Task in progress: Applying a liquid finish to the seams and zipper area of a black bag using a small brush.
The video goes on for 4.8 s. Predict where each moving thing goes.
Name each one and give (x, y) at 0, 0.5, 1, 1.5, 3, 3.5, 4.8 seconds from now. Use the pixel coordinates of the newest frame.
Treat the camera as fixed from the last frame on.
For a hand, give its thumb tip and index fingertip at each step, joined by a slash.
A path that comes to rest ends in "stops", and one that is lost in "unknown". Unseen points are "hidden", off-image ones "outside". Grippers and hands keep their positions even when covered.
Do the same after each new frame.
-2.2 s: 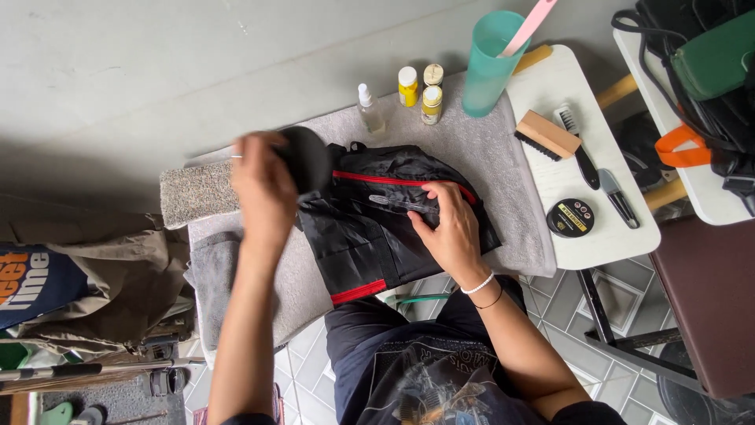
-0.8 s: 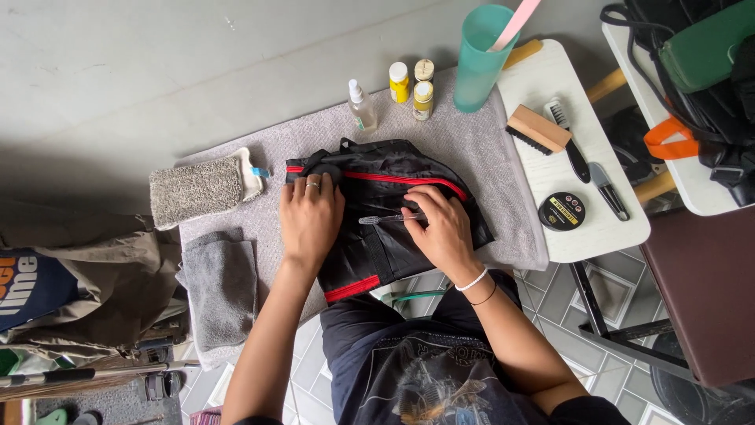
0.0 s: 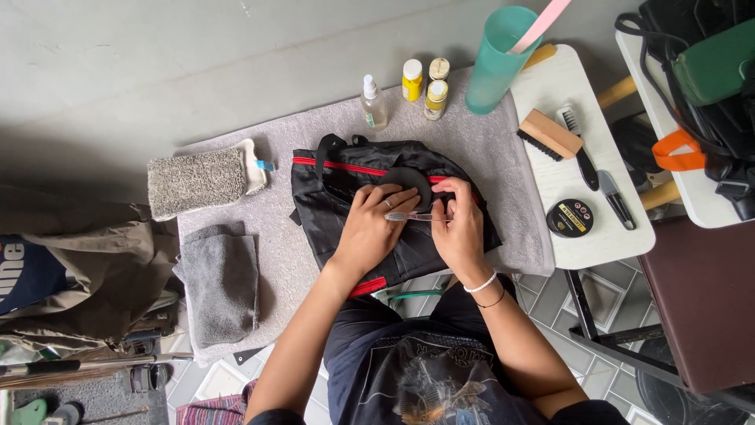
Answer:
round black sponge pad: (405, 191) (353, 207) (356, 232) (395, 190) (431, 208) (463, 246) (474, 221)
small clear toothbrush: (421, 216) (421, 213) (425, 175) (444, 204) (419, 204) (452, 242) (518, 218)
left hand: (412, 211)/(419, 200) (372, 218)/(369, 217) (334, 236)/(338, 226) (411, 206)/(410, 200) (424, 245)/(410, 185) (448, 270)/(418, 186) (456, 283)/(427, 189)
right hand: (439, 204)/(440, 185) (440, 203)/(432, 198) (441, 170)/(441, 172) (446, 192)/(438, 188) (410, 223)/(429, 181) (465, 247)/(465, 237) (481, 214)/(496, 189)

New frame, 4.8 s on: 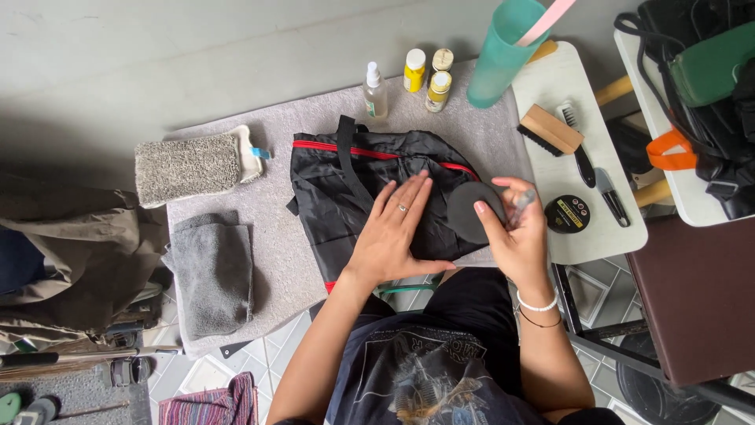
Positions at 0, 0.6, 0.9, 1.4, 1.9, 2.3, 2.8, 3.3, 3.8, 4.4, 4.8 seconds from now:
black bag with red zipper: (380, 208) (380, 208) (386, 210) (395, 230) (392, 233) stops
round black sponge pad: (475, 213) (316, 278) (328, 288) (298, 283) (328, 212) (371, 232) (367, 234) (382, 227) (375, 236) (369, 235) (368, 233)
small clear toothbrush: (519, 210) (463, 201) (433, 162) (474, 236) (479, 249) (426, 233) (414, 192) (550, 39) (544, 50) (537, 63) (409, 175)
left hand: (456, 274)/(430, 179) (288, 247)/(305, 242) (330, 235)/(312, 239) (332, 229)/(332, 236) (339, 205)/(322, 164) (384, 203)/(400, 195) (397, 199)/(390, 203) (417, 218)/(399, 184) (385, 197)/(384, 190) (376, 186)/(356, 163) (383, 189)/(356, 156)
right hand: (482, 206)/(498, 181) (466, 201)/(471, 188) (426, 170)/(449, 154) (457, 245)/(471, 262) (471, 250)/(483, 253) (433, 207)/(417, 199) (419, 197)/(433, 178) (575, 58)/(566, 49) (548, 42)/(538, 54) (565, 82)/(553, 78) (427, 187)/(417, 181)

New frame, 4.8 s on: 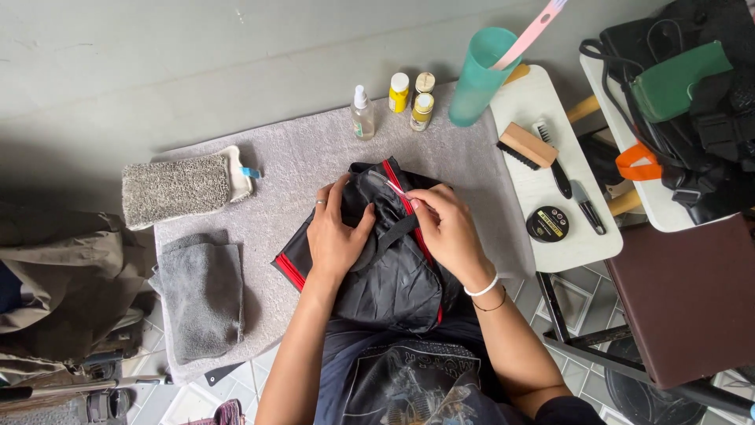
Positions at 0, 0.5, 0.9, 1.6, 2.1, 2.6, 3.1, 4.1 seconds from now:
small clear toothbrush: (399, 190) (394, 187) (407, 188) (406, 177) (402, 178) (389, 187) (386, 187) (393, 197)
left hand: (373, 204)/(346, 174) (373, 201)/(347, 180) (371, 205)/(351, 178) (372, 209)/(354, 182) (372, 209)/(352, 184) (373, 208)/(347, 180) (373, 210)/(340, 177) (346, 205)/(355, 189)
right hand: (416, 201)/(407, 196) (414, 198)/(402, 190) (427, 198)/(413, 190) (427, 189)/(413, 180) (421, 193)/(410, 182) (404, 197)/(396, 191) (402, 192)/(393, 188) (414, 203)/(406, 199)

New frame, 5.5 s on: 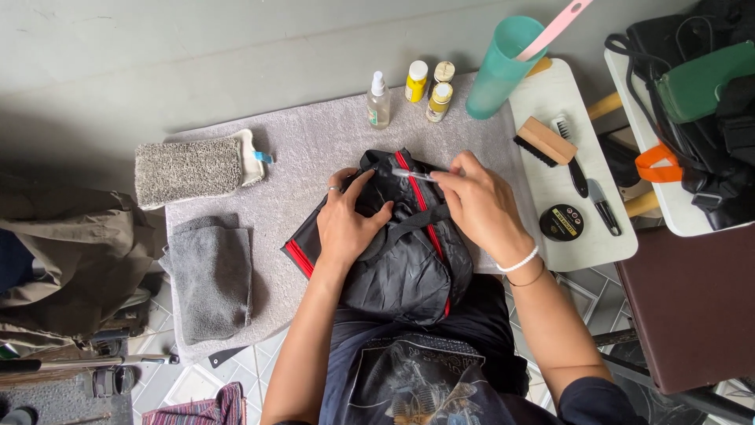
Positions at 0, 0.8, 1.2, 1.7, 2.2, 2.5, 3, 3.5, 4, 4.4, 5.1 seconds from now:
small clear toothbrush: (425, 177) (400, 182) (426, 197) (414, 211) (429, 219) (421, 217) (428, 189) (423, 182) (416, 176) (418, 208) (420, 216)
left hand: (392, 206)/(372, 175) (391, 205)/(374, 185) (388, 206)/(371, 181) (368, 198)/(369, 180) (361, 197)/(372, 182) (365, 196)/(371, 183) (387, 202)/(369, 178) (385, 202)/(369, 177) (386, 205)/(370, 179) (374, 197)/(370, 179) (369, 197)/(370, 179)
right hand: (445, 188)/(433, 182) (414, 189)/(405, 183) (444, 204)/(436, 200) (436, 216)/(425, 215) (451, 222)/(441, 222) (443, 219)/(431, 220) (448, 199)/(437, 197) (441, 192)/(433, 185) (432, 186)/(424, 179) (438, 217)/(431, 211) (437, 223)/(430, 220)

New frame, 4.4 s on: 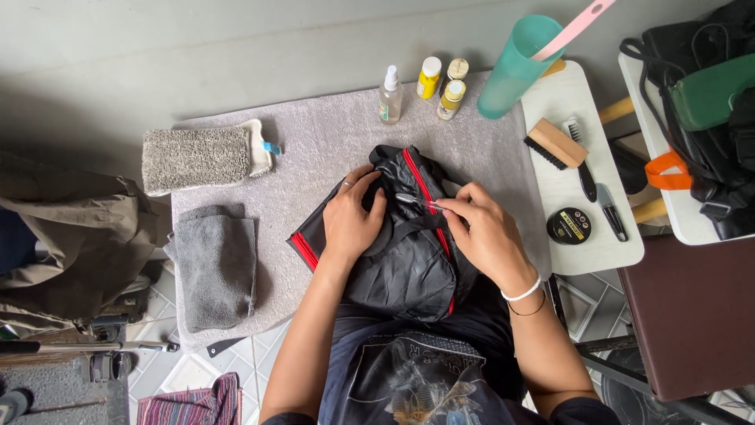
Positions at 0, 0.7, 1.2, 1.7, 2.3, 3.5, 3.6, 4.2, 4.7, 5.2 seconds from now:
round black sponge pad: (375, 233) (375, 233) (375, 233) (374, 234) (375, 233) (375, 234) (374, 233) (368, 225) (385, 195) (396, 183)
small clear toothbrush: (427, 204) (428, 213) (427, 209) (425, 203) (418, 171) (436, 202) (445, 207) (429, 189) (432, 195) (432, 197)
left hand: (383, 192)/(380, 173) (378, 191)/(380, 174) (371, 190)/(376, 164) (371, 192)/(365, 162) (373, 192)/(378, 166) (374, 192)/(380, 175) (374, 191)/(380, 175) (370, 178)/(361, 184) (385, 188)/(368, 177) (416, 194)/(404, 177)
right hand: (447, 214)/(440, 208) (445, 220)/(438, 217) (446, 214)/(439, 214) (440, 211)/(434, 209) (435, 182)/(426, 176) (453, 214)/(442, 211) (460, 215)/(453, 212) (430, 203)/(432, 192) (427, 215)/(447, 189) (424, 214)/(450, 192)

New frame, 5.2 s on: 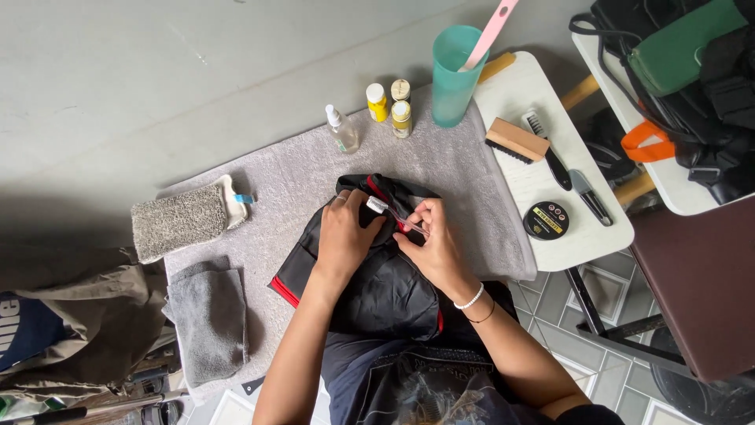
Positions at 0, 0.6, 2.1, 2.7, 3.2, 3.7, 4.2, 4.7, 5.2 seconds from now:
round black sponge pad: (360, 213) (340, 184) (367, 219) (373, 229) (344, 193) (369, 221) (355, 208) (346, 192) (380, 230)
left hand: (383, 220)/(367, 205) (345, 173)/(335, 175) (375, 214)/(367, 201) (387, 219)/(371, 208) (353, 182)/(342, 183) (378, 213)/(366, 210) (363, 187)/(349, 187) (358, 182)/(347, 182) (392, 218)/(381, 211)

